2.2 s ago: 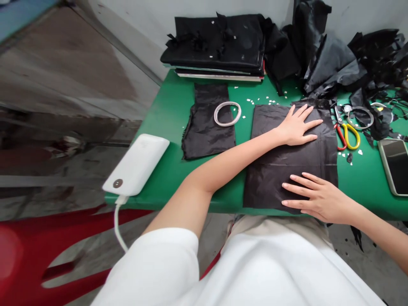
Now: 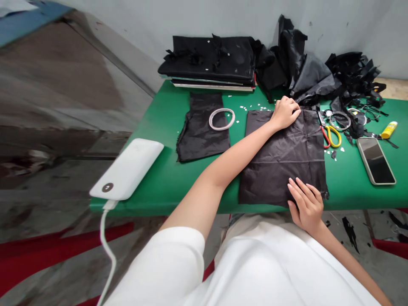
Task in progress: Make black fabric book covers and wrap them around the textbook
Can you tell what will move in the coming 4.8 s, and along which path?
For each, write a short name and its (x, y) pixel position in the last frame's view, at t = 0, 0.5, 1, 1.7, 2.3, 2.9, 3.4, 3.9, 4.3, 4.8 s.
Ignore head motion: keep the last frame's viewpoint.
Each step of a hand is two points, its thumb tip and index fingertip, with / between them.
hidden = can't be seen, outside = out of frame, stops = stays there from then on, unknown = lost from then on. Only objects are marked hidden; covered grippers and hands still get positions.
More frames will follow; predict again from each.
black fabric book cover sheet: (284, 158) (284, 157) (287, 154) (289, 153) (288, 153) (283, 152) (282, 148) (284, 148) (284, 147) (278, 147)
left hand: (300, 110)/(300, 113) (300, 108)/(300, 111) (298, 93)/(294, 101) (301, 93)/(295, 99) (307, 91)/(298, 101) (298, 86)/(294, 93) (292, 76)/(285, 83) (296, 76)/(288, 85) (295, 81)/(286, 84) (297, 82)/(284, 84)
right hand: (291, 199)/(289, 184) (309, 196)/(302, 185) (315, 197)/(307, 189) (324, 196)/(318, 196) (316, 194)/(319, 197) (317, 195)/(320, 209) (309, 193)/(317, 178) (321, 194)/(311, 184) (316, 195)/(309, 191) (305, 198)/(294, 191)

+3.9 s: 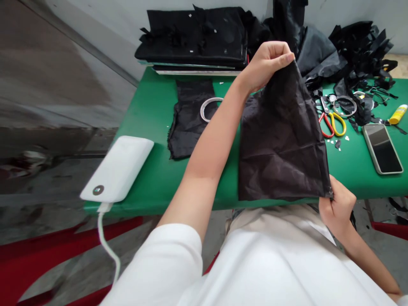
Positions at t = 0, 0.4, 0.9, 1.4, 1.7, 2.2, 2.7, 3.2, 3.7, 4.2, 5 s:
left hand: (296, 53)/(288, 65) (295, 60)/(285, 64) (298, 60)/(283, 64) (299, 61)/(281, 63) (293, 59)/(282, 62) (293, 58)/(285, 62) (294, 60)/(286, 62) (294, 62)/(283, 56) (292, 63)/(280, 53) (291, 62)/(279, 51) (293, 70)/(287, 59)
right hand: (325, 188)/(314, 178) (320, 189)/(313, 185) (308, 191)/(296, 185) (311, 191)/(301, 189) (317, 186)/(309, 185) (325, 198)/(342, 178) (328, 195)/(329, 198) (331, 192)/(335, 166) (328, 190)/(324, 181) (316, 190)/(326, 184) (318, 192)/(312, 184)

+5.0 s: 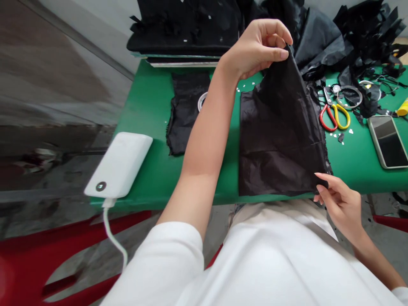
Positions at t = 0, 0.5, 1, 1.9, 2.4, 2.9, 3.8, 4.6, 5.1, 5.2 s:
black fabric book cover sheet: (282, 133) (282, 135) (281, 137) (281, 139) (283, 145) (282, 146) stops
right hand: (319, 188)/(313, 180) (315, 182)/(328, 177) (315, 182)/(320, 182) (317, 179)/(318, 187) (317, 180)/(322, 200) (318, 178)/(326, 199) (319, 154)/(332, 161) (303, 91)/(302, 87) (301, 89)/(301, 86) (300, 89)/(300, 85)

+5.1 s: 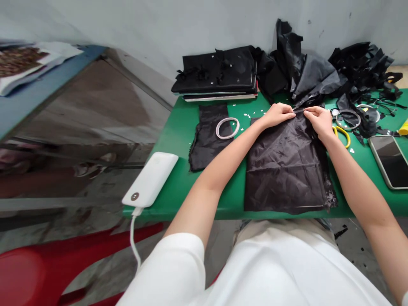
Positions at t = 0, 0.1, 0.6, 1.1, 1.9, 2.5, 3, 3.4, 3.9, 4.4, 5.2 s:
white tape roll: (228, 128) (228, 128) (228, 128) (228, 128) (228, 128) (228, 128) (228, 128) (228, 128) (228, 128) (231, 124) (286, 108)
left hand: (295, 116)/(293, 119) (295, 115)/(293, 118) (294, 115)/(294, 117) (294, 115)/(294, 118) (296, 117)/(296, 120) (291, 109)/(297, 104) (282, 129)/(284, 124) (281, 133)/(282, 126) (280, 135)/(284, 128) (239, 131)/(231, 121) (288, 110)/(288, 112)
right hand: (303, 113)/(302, 110) (302, 113)/(302, 110) (300, 113)/(301, 115) (300, 114)/(300, 116) (301, 118)/(299, 120) (300, 116)/(300, 122) (281, 134)/(284, 140) (280, 135)/(284, 142) (286, 132)/(286, 128) (287, 134)/(286, 131) (286, 136)/(287, 136)

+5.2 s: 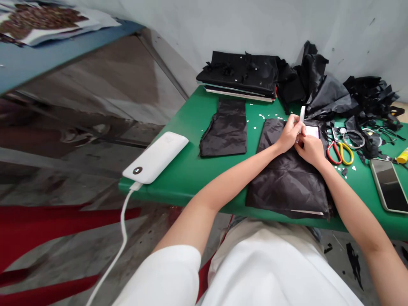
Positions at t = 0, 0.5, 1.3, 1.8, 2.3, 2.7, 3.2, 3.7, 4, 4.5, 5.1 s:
red and yellow scissors: (339, 149) (339, 149) (338, 144) (337, 130) (331, 126) (327, 128) (328, 127) (327, 129) (327, 129) (327, 129) (333, 127)
left hand: (303, 120)/(302, 121) (305, 124)/(307, 111) (308, 124)/(306, 112) (307, 127)/(307, 115) (308, 130)/(307, 117) (308, 130)/(306, 120) stops
right hand: (295, 143)/(295, 144) (312, 130)/(310, 134) (335, 150)/(342, 144) (327, 127)/(335, 134) (317, 129)/(331, 126) (322, 134)/(329, 125) (327, 131)/(332, 125) (327, 131)/(331, 127) (326, 132)/(331, 128) (327, 131)/(330, 129) (332, 130)/(339, 128)

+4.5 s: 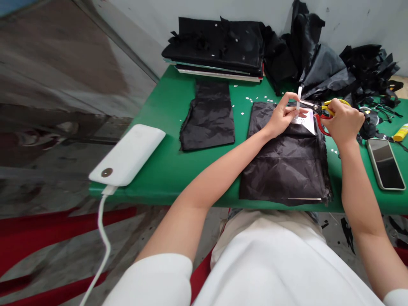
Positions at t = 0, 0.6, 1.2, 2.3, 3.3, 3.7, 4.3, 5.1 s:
white tape roll: (299, 100) (298, 101) (299, 100) (231, 101) (220, 105) stops
red and yellow scissors: (322, 110) (329, 107) (330, 126) (335, 128) stops
left hand: (302, 111)/(300, 100) (302, 112)/(299, 103) (301, 112)/(299, 98) (240, 106)/(237, 87) (282, 118)/(284, 117) (285, 124)/(289, 116) (289, 125)/(291, 108) (286, 126)/(292, 109)
right hand: (322, 113)/(326, 110) (327, 112)/(335, 109) (327, 126)/(335, 123) (294, 133)/(290, 126) (290, 128)/(289, 123) (290, 128)/(288, 121) (292, 125)/(291, 126) (292, 124)/(291, 125)

